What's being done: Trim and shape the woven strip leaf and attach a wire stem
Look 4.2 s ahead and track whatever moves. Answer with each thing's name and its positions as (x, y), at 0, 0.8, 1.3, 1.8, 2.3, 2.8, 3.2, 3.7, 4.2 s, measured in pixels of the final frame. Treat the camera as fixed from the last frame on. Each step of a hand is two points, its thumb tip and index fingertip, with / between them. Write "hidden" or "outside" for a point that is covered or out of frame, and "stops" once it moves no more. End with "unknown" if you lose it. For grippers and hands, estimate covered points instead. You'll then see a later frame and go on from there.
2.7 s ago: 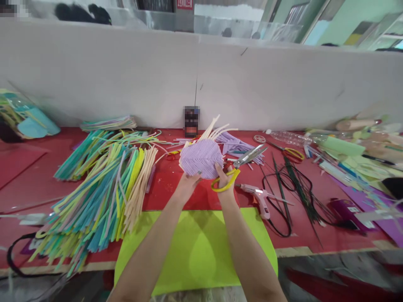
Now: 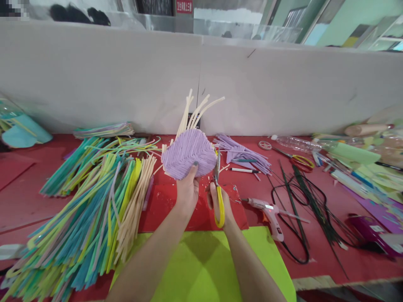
left hand: (199, 164)/(188, 156) (192, 160)/(180, 150) stops

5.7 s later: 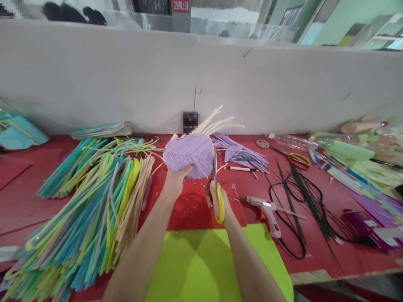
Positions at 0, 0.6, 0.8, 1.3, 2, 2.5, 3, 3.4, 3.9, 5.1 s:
purple and cream woven strip leaf: (190, 155) (191, 156) (191, 156) (191, 156) (192, 158) (193, 158) (191, 158) (196, 160) (197, 161) (192, 161)
left hand: (195, 165)/(184, 151) (196, 165)/(186, 151) (197, 165)/(185, 150) (196, 166)/(187, 152) (197, 167)/(188, 153) (197, 167)/(187, 153) (195, 164)/(188, 156) (199, 167)/(193, 157) (201, 168)/(193, 156) (192, 169)/(187, 156)

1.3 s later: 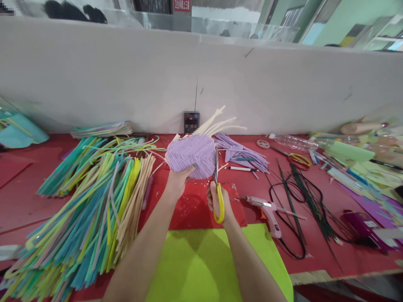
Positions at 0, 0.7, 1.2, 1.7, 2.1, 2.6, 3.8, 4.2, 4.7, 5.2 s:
purple and cream woven strip leaf: (191, 156) (193, 157) (194, 158) (192, 157) (197, 160) stops

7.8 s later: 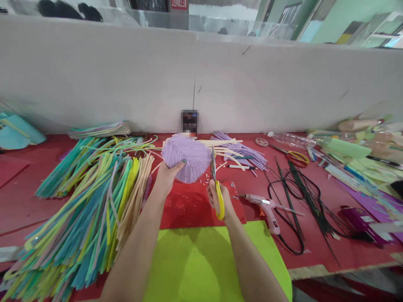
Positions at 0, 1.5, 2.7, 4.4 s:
left hand: (185, 162)/(179, 152) (193, 163)/(188, 157) (193, 163)/(187, 156) (187, 160)/(182, 154)

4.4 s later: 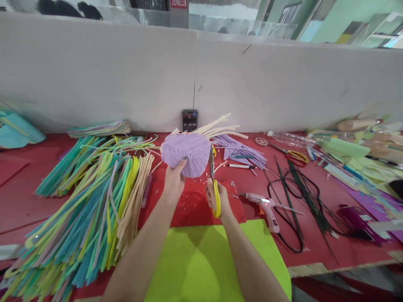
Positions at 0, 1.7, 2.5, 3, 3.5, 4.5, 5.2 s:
purple and cream woven strip leaf: (186, 154) (196, 157) (195, 157) (178, 152) (187, 156) (183, 158) (182, 156)
yellow-handled scissors: (213, 178) (220, 177) (221, 176) (212, 178) (216, 178) (213, 179) (212, 179)
left hand: (187, 159)/(182, 153) (196, 162)/(190, 156) (196, 162)/(189, 156) (177, 157)/(172, 151) (186, 160)/(181, 153) (179, 162)/(176, 152) (178, 159)/(174, 152)
right hand: (207, 179)/(207, 190) (216, 177)/(213, 190) (214, 177)/(212, 189) (207, 180)/(202, 188) (211, 178)/(204, 187) (207, 179)/(206, 190) (206, 181)/(206, 192)

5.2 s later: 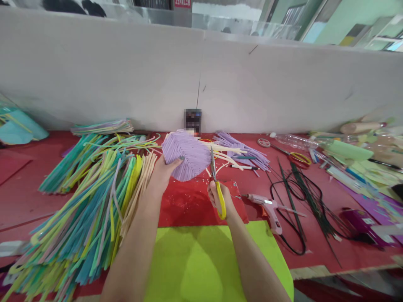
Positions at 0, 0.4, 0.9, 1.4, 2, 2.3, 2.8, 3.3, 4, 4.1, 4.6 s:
left hand: (183, 159)/(178, 151) (183, 159)/(178, 150) (185, 159)/(179, 151) (182, 159)/(178, 150) (181, 159)/(176, 149) (180, 157)/(176, 148) (176, 159)/(173, 150) (176, 160)/(173, 151) (175, 159)/(172, 151) (174, 159)/(172, 152) (171, 151)/(178, 151)

